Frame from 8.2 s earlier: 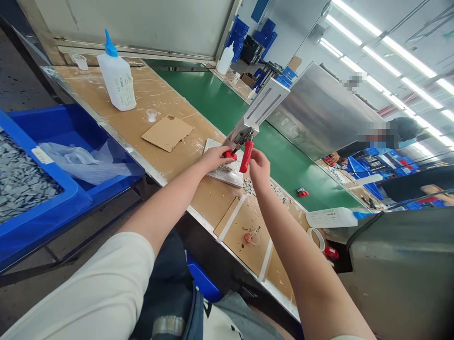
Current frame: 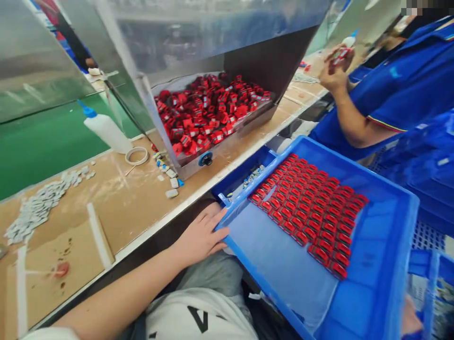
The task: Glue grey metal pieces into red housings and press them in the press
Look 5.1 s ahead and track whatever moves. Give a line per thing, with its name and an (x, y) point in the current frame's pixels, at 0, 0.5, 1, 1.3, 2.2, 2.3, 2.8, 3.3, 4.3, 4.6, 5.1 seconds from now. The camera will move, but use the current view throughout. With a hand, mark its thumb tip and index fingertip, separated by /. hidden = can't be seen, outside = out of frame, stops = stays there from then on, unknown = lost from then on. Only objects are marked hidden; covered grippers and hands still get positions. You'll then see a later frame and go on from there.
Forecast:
red plastic housing: hidden hidden hidden outside (17, 239) (18, 240) (33, 240) (36, 239) (28, 239) stops
blue tray of red housings: (316, 236) (284, 236) (28, 302) stops
thin glue applicator stick: (41, 273) (41, 273) (41, 273) (43, 272) (49, 269) (50, 268) (49, 225) (51, 228) (54, 271) stops
small grey metal piece: hidden hidden hidden hidden hidden hidden hidden hidden (86, 182) (80, 209) (79, 216)
left hand: (226, 247)/(227, 232) (215, 225)/(215, 219) (154, 275)/(159, 232) outside (38, 237)/(22, 227) (39, 239)/(28, 228) (52, 242)/(42, 230) (53, 242)/(44, 230) (45, 242)/(35, 231) (41, 242)/(31, 232) (45, 240)/(33, 233)

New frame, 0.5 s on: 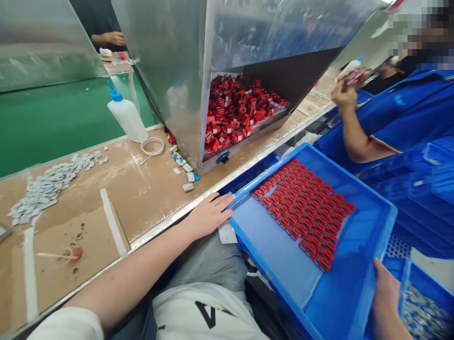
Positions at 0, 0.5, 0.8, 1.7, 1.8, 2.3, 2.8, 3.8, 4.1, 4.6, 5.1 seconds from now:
red plastic housing: hidden hidden outside (24, 221) (26, 222) (42, 223) (45, 222) (36, 221) (32, 223) (34, 222) (50, 221)
blue tray of red housings: (309, 231) (106, 275) stops
thin glue applicator stick: (53, 255) (53, 255) (55, 255) (63, 253) (63, 252) (62, 208) (63, 212) (65, 257) stops
small grey metal piece: hidden hidden hidden hidden hidden hidden hidden (96, 168) (89, 195) (88, 202) (42, 215)
left hand: (229, 220)/(228, 214) (190, 261)/(193, 221) outside (48, 219)/(30, 208) (50, 222)/(36, 209) (63, 226)/(51, 214) (64, 226)/(53, 213) (55, 225)/(44, 214) (52, 225)/(40, 214) (55, 224)/(42, 215) (61, 223)/(54, 209)

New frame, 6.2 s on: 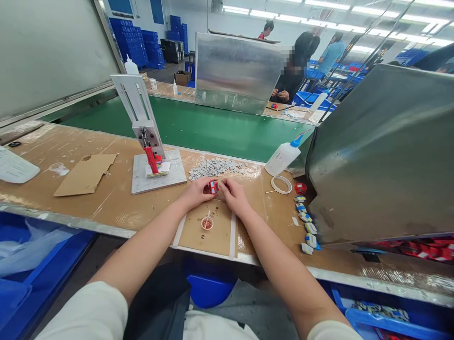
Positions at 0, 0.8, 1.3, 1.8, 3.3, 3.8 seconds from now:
right hand: (220, 185)/(222, 190) (218, 187)/(220, 192) (218, 188)/(219, 192) (220, 188)/(220, 195) (216, 192)/(215, 191) (216, 194)/(218, 195)

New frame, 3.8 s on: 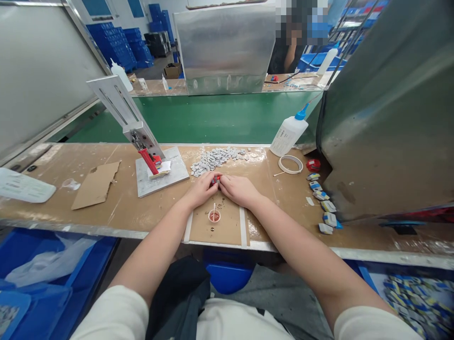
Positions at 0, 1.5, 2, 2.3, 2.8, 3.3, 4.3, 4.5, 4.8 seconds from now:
red plastic housing: (216, 179) (214, 183) (214, 184) (214, 184) (215, 184) (215, 183) (210, 170) (214, 170) (216, 170)
thin glue applicator stick: (214, 210) (227, 178) (223, 180) (223, 180) (224, 179) (224, 178) (218, 212) stops
white and blue gearbox insert: (325, 229) (325, 229) (325, 229) (325, 229) (325, 229) (325, 229) (314, 223) (285, 203) (243, 172)
left hand: (217, 184)/(223, 178) (221, 191)/(222, 179) (219, 192)/(222, 180) (220, 192)/(222, 179) (219, 192)/(222, 180) (220, 192)/(222, 179) (219, 177)/(214, 163) (224, 176)/(218, 164) (227, 176)/(222, 164)
right hand: (220, 186)/(223, 187) (230, 172)/(240, 181) (225, 179)/(235, 185) (226, 174)/(236, 182) (228, 174)/(238, 181) (227, 174)/(237, 182) (314, 229)/(315, 225) (281, 208)/(282, 205) (240, 168)/(240, 168)

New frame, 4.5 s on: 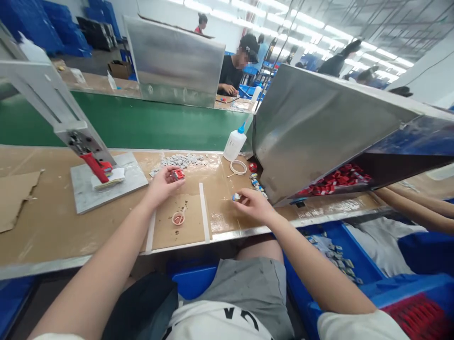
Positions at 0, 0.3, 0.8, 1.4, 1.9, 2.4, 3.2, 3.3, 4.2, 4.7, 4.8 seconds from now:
red press lever: (95, 168) (95, 168) (95, 168) (95, 168) (95, 168) (95, 168) (57, 112) (30, 95) (57, 100) stops
red plastic housing: (176, 175) (178, 175) (183, 178) (184, 181) (184, 185) (171, 182) (93, 216) (94, 217) (76, 214) (97, 181) (97, 176)
white and blue gearbox insert: (236, 197) (201, 176) (200, 172) (194, 177) (188, 183) (172, 181) hidden hidden hidden hidden hidden
left hand: (186, 180)/(180, 169) (189, 180)/(183, 169) (191, 183)/(188, 172) (177, 168)/(187, 178) unknown
right hand: (234, 202)/(234, 200) (200, 172)/(200, 172) (202, 167)/(195, 169) (191, 182)/(185, 173) (183, 189)/(180, 178) (176, 183)/(168, 175) (59, 123)/(45, 140) (49, 111)/(39, 118) (129, 158)/(138, 155) (97, 183)/(104, 175) (96, 181)/(105, 170)

